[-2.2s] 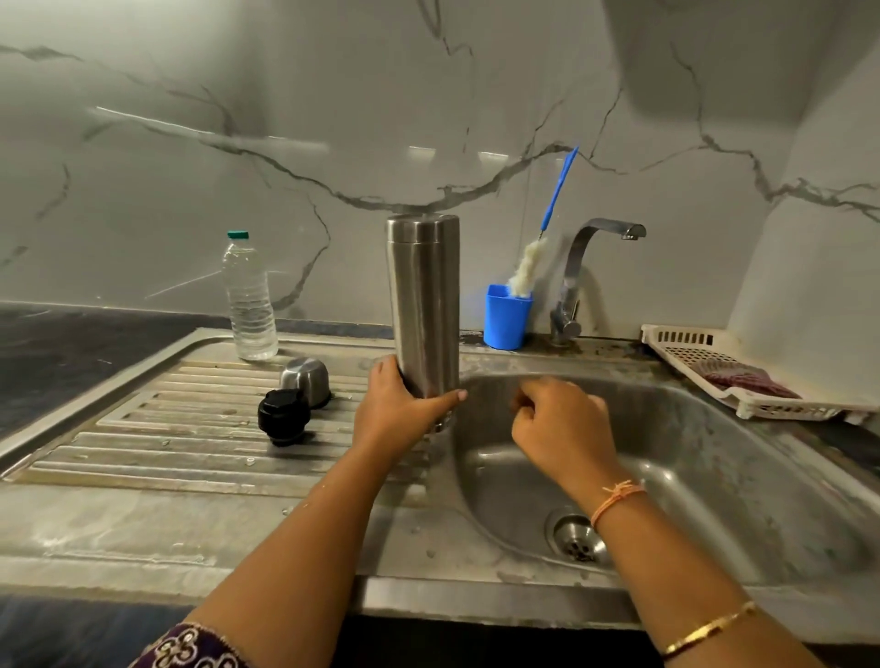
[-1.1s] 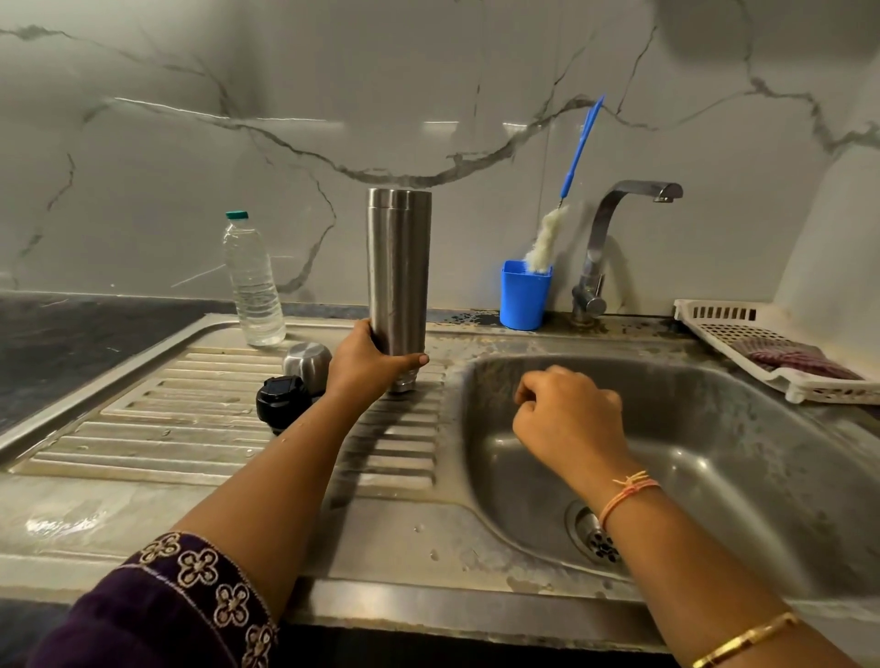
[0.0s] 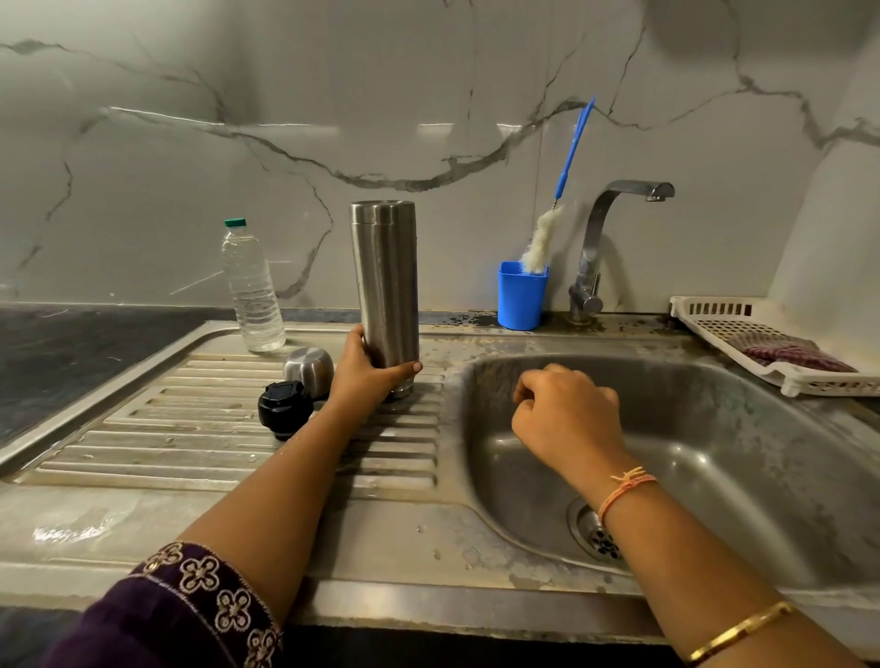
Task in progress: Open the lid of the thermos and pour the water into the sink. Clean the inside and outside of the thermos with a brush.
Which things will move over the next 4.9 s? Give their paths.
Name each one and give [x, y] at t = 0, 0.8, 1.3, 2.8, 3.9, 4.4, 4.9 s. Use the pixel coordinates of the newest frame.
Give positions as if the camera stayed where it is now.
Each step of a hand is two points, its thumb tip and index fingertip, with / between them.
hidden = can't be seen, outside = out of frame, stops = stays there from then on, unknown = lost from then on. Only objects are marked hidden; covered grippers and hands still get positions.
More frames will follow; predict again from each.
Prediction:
blue and white bottle brush: [553, 211] [553, 211] [553, 211] [552, 206] [603, 163] [616, 224] [635, 272]
left hand: [421, 363]/[376, 323] [419, 386]/[319, 320] [476, 418]/[473, 390] [466, 387]/[464, 372] [457, 377]/[452, 363] [448, 369]/[437, 340] [437, 368]/[397, 319]
right hand: [525, 395]/[514, 395] [531, 396]/[520, 395] [534, 384]/[536, 364] [563, 190]/[569, 183] [630, 146]/[640, 143] [631, 229]/[641, 231] [650, 290]/[647, 308]

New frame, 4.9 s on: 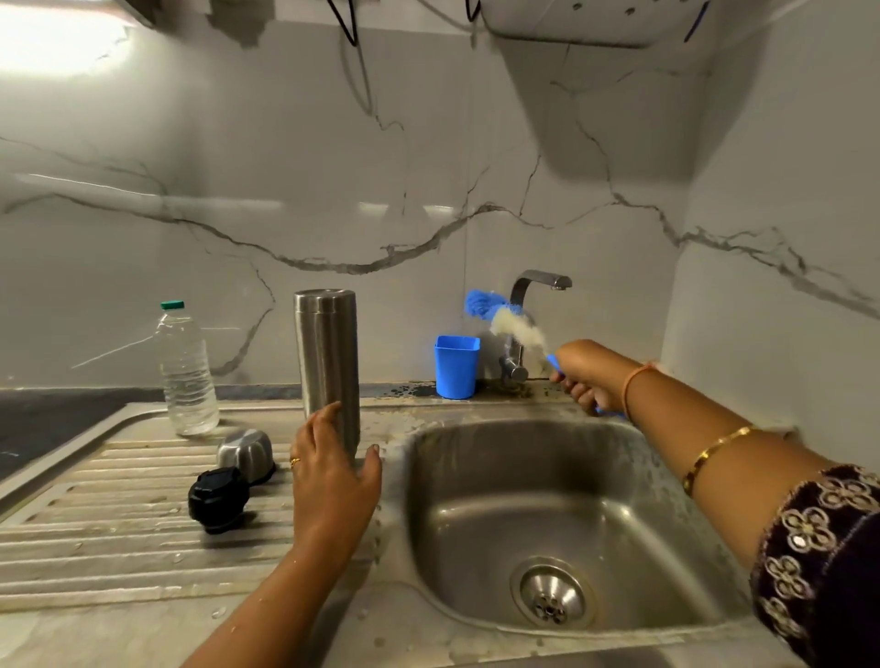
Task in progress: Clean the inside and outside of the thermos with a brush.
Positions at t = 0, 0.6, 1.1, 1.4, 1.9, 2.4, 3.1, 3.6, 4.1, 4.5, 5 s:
stainless steel thermos: [329, 372] [329, 372] [360, 343] [408, 344] [451, 371] [465, 382] [447, 428] [409, 427] [435, 433] [435, 421] [423, 421]
blue and white bottle brush: [543, 353] [633, 430] [721, 469] [863, 508] [863, 486] outside [681, 600] [588, 538] [541, 493] [554, 499] [540, 498]
left hand: [377, 446]/[339, 399] [365, 408]/[275, 372] [397, 339]/[371, 363] [428, 315]/[428, 344] [465, 334]/[478, 367] [507, 355]/[500, 391] [468, 409]/[478, 433] [455, 408]/[459, 424] [477, 415]/[477, 433] [482, 415]/[461, 431] [468, 414]/[451, 428]
right hand: [559, 365]/[557, 381] [632, 453]/[635, 472] [694, 472]/[706, 499] [805, 492]/[778, 470] outside [746, 514]/[811, 563] [635, 560]/[646, 580] [567, 508]/[595, 549] [594, 499]/[592, 499] [590, 496]/[584, 488] [567, 505]/[579, 513]

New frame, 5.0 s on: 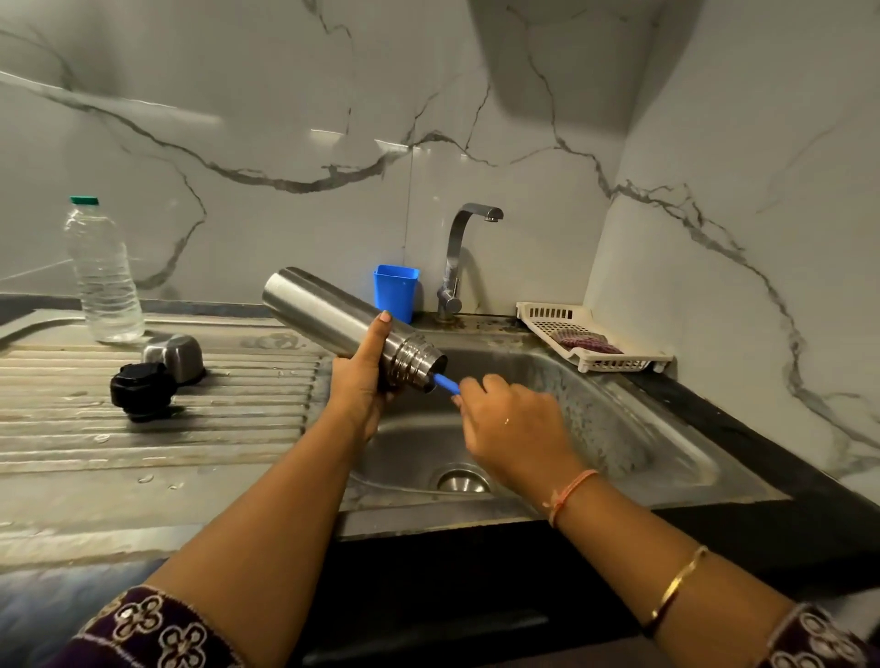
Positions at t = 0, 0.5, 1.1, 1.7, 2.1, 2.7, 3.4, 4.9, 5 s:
stainless steel thermos: [351, 328] [359, 336] [361, 335] [364, 330] [366, 329] [372, 333] [362, 336] [368, 319] [367, 320]
blue and white bottle brush: [440, 379] [439, 385] [444, 385] [439, 383] [436, 397] [449, 392] [445, 389] stops
left hand: [392, 322]/[379, 340] [399, 327]/[386, 347] [399, 322]/[393, 342] [397, 320]/[392, 340] [407, 320]/[396, 342] [407, 324]/[400, 343] [402, 323]/[391, 345] [401, 313]/[400, 330] [409, 319]/[403, 329]
right hand: [470, 399]/[481, 408] [479, 409]/[484, 412] [457, 404]/[461, 417] [455, 382]/[444, 414] [448, 394]/[441, 427] [461, 397]/[461, 427] [458, 402]/[457, 425] [449, 383]/[436, 416] [441, 387]/[456, 398]

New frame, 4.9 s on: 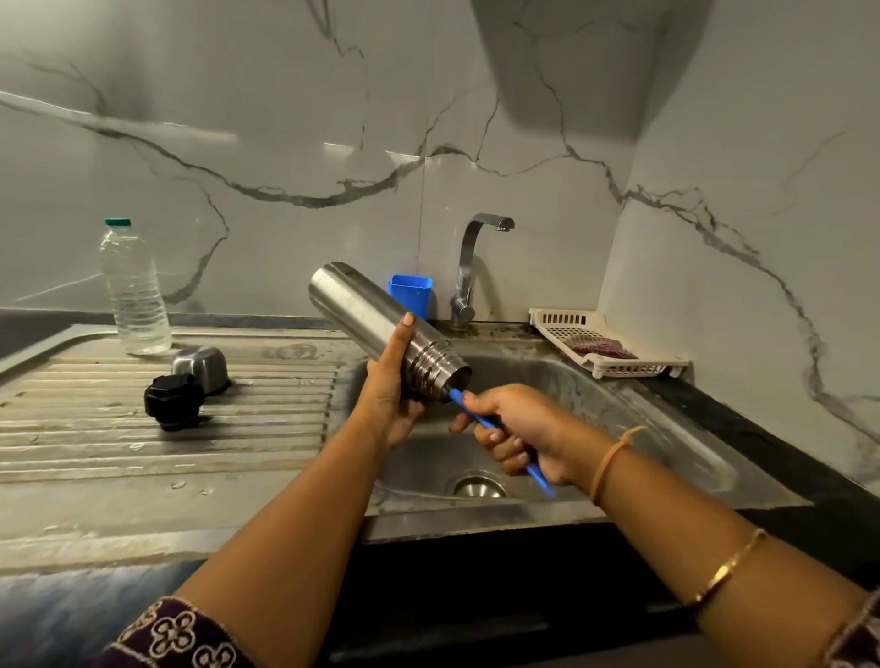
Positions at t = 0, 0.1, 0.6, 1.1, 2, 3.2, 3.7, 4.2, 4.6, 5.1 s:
stainless steel thermos: [385, 329] [385, 330] [384, 327] [373, 330] [377, 334] [388, 330] [383, 333] [380, 333] [372, 332] [365, 333]
blue and white bottle brush: [455, 394] [459, 390] [464, 386] [466, 376] [460, 389] [454, 397] [445, 398] [454, 399] [457, 398] [461, 397]
left hand: [417, 322]/[416, 339] [425, 328]/[419, 337] [429, 330]/[405, 340] [422, 330]/[395, 341] [422, 332]/[397, 349] [432, 330]/[409, 345] [429, 335]/[401, 349] [425, 332]/[401, 349] [424, 332]/[395, 350] [415, 331]/[383, 348]
right hand: [465, 390]/[453, 422] [457, 394]/[471, 405] [476, 415]/[486, 401] [492, 402]/[493, 388] [484, 414]/[492, 416] [463, 395]/[452, 422] [449, 398]/[440, 415] [458, 399]/[458, 417] [466, 408]/[478, 428] [477, 406]/[478, 412]

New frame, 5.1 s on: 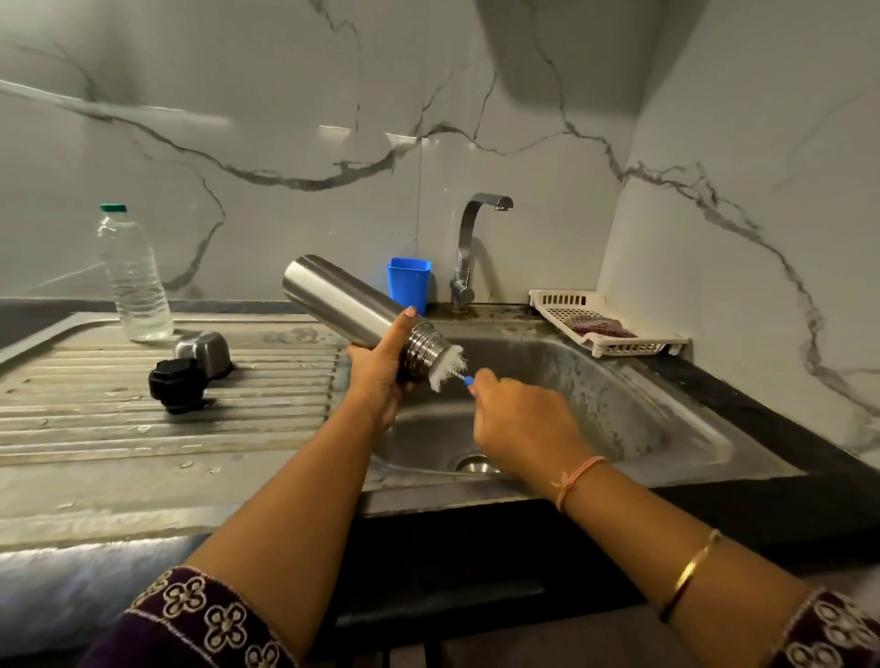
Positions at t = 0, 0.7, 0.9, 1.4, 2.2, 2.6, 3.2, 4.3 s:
stainless steel thermos: [364, 315] [358, 320] [352, 321] [366, 320] [376, 256] [386, 224] [382, 216] [387, 227]
blue and white bottle brush: [461, 376] [474, 383] [471, 378] [485, 381] [509, 331] [500, 344] [512, 337] [530, 330]
left hand: [414, 312]/[383, 330] [411, 309]/[384, 331] [402, 309]/[383, 332] [412, 305]/[396, 329] [442, 251]/[384, 275] [451, 235]/[393, 248] [451, 230]/[390, 243] [452, 221]/[392, 247]
right hand: [476, 384]/[477, 391] [488, 388]/[504, 409] [488, 385]/[494, 398] [503, 384]/[506, 407] [532, 355]/[530, 358] [506, 339]/[504, 385] [522, 336]/[514, 374] [531, 328]/[533, 360]

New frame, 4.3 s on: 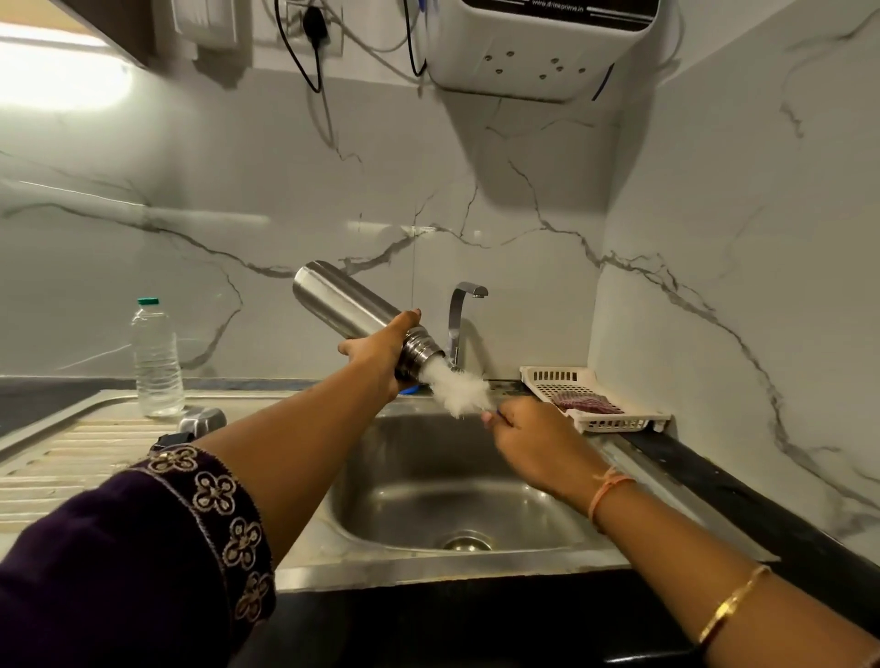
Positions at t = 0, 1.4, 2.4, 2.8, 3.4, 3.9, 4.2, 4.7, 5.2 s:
stainless steel thermos: [366, 317] [336, 317] [360, 325] [365, 322] [361, 322] [334, 303] [371, 333] [359, 377] [353, 394]
blue and white bottle brush: [484, 408] [516, 418] [554, 422] [557, 443] [565, 431] [621, 476] [593, 462] [555, 421] [492, 358]
left hand: [420, 312]/[372, 333] [393, 311]/[348, 333] [415, 310]/[374, 335] [420, 314]/[377, 337] [417, 307]/[380, 333] [399, 314]/[340, 325] [422, 390]/[359, 359] [412, 427]/[362, 406] [409, 421]/[363, 420]
right hand: [483, 406]/[488, 436] [530, 420]/[540, 440] [572, 426]/[571, 420] [575, 446]/[573, 490] [576, 432]/[574, 462] [632, 485]/[628, 517] [601, 460]/[620, 486] [560, 414]/[568, 424] [499, 362]/[508, 367]

